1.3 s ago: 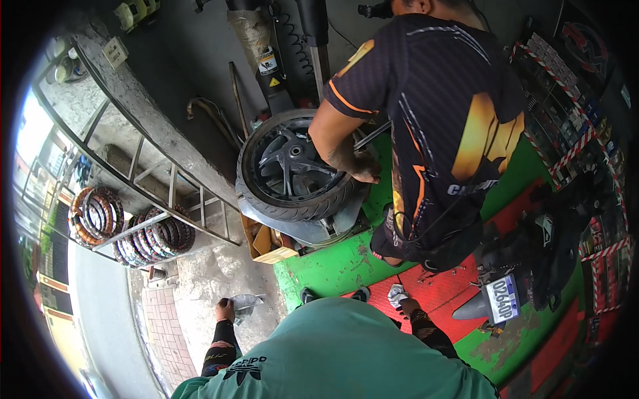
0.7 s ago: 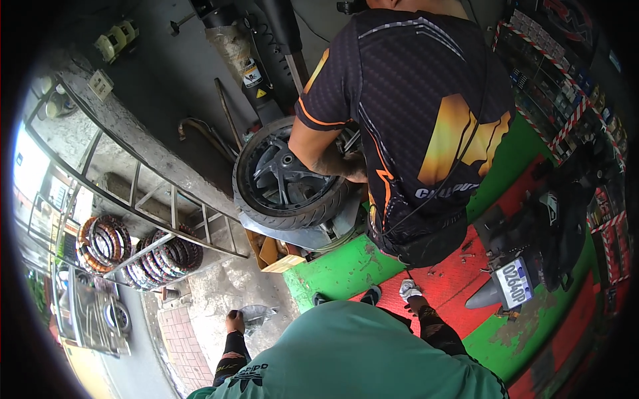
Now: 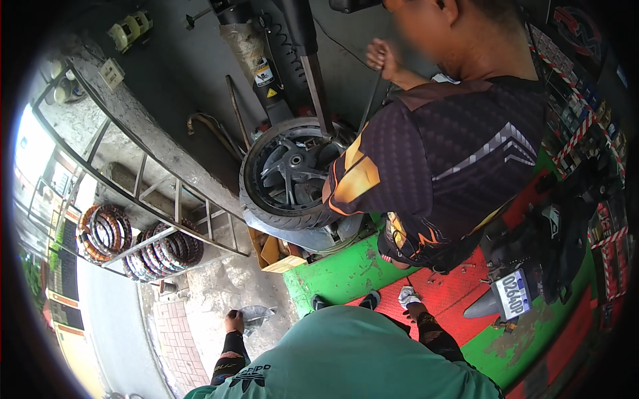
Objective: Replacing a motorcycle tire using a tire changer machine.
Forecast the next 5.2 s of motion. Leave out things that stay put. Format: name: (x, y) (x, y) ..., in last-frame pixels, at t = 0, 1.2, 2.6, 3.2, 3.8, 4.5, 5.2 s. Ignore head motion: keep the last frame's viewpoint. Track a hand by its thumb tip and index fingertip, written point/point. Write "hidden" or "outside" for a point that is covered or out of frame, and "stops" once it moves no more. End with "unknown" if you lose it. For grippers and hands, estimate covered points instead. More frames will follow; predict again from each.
clear plastic container: (256, 317) (260, 320) (264, 318) (263, 319) (264, 321) (265, 318) (268, 289)
left hand: (240, 312)/(240, 313) (245, 317)/(246, 318) (250, 316)/(249, 318) (250, 318)/(250, 319) (252, 318)/(252, 318) (253, 314)/(253, 314) (255, 287)/(254, 284)
right hand: (408, 308)/(404, 310) (410, 300)/(408, 303) (412, 300)/(413, 304) (408, 301)/(411, 307) (419, 304)/(418, 308) (423, 295)/(421, 299) (403, 297)/(403, 300)

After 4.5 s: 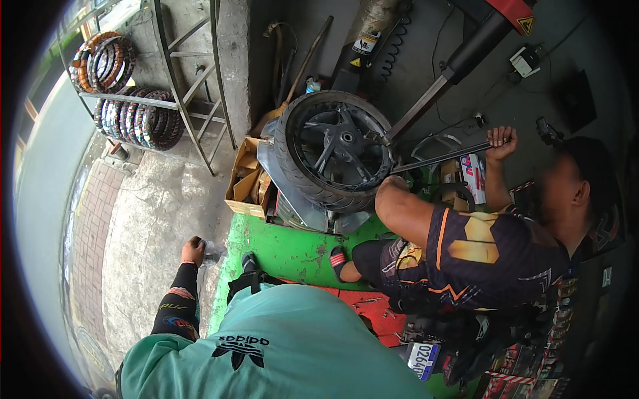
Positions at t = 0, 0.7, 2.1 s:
clear plastic container: (211, 253) (237, 231) (253, 234)
left hand: (202, 243)/(201, 242) (227, 222)/(226, 218) (243, 224)/(242, 217)
right hand: (353, 317)/(348, 318) (341, 309)/(338, 311) (345, 307)/(341, 310)

